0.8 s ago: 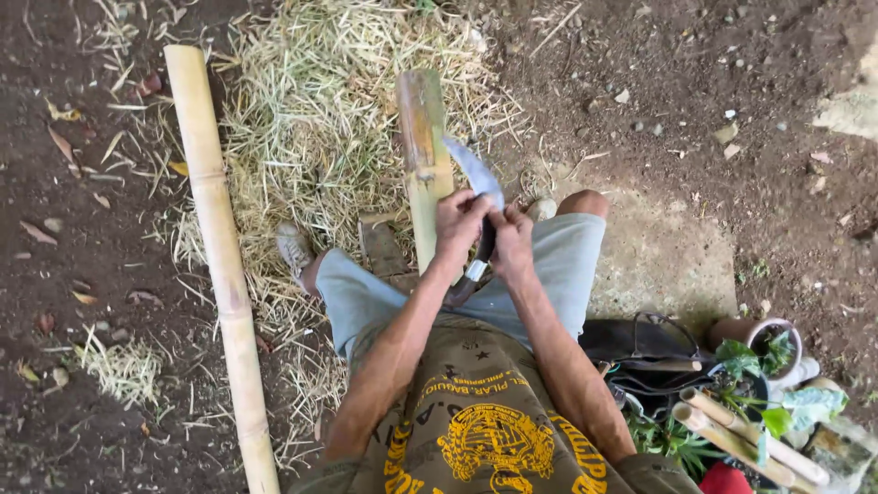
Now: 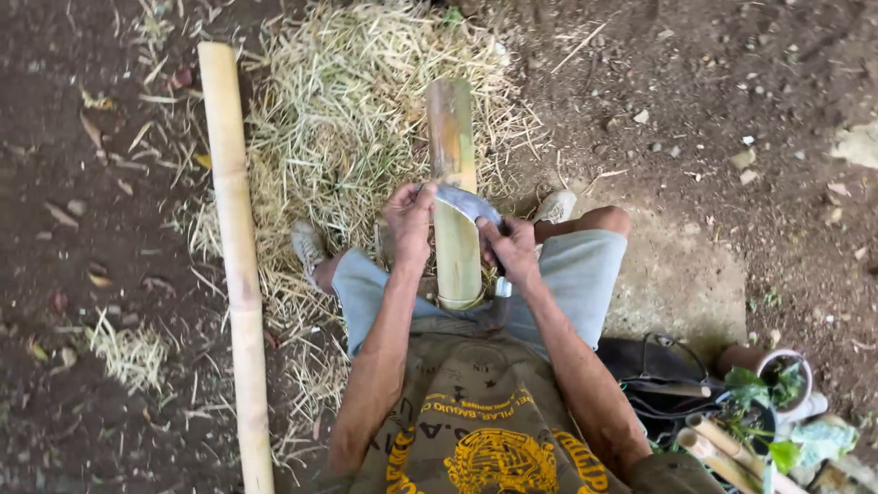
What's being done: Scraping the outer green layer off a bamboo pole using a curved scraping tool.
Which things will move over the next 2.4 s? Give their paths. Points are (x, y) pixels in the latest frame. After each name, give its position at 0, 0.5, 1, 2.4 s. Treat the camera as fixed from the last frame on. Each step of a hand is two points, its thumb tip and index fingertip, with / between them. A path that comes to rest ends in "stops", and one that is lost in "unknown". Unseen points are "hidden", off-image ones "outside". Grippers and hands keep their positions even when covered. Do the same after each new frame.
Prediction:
curved scraping knife with dark handle: (486, 217) (466, 177) (456, 141) (434, 126)
left hand: (432, 182)/(430, 189) (413, 184)/(415, 184) (411, 145)/(407, 138) (395, 126)/(396, 125)
right hand: (482, 219)/(486, 233) (454, 189)/(470, 185) (441, 154)/(461, 155) (420, 139)/(438, 130)

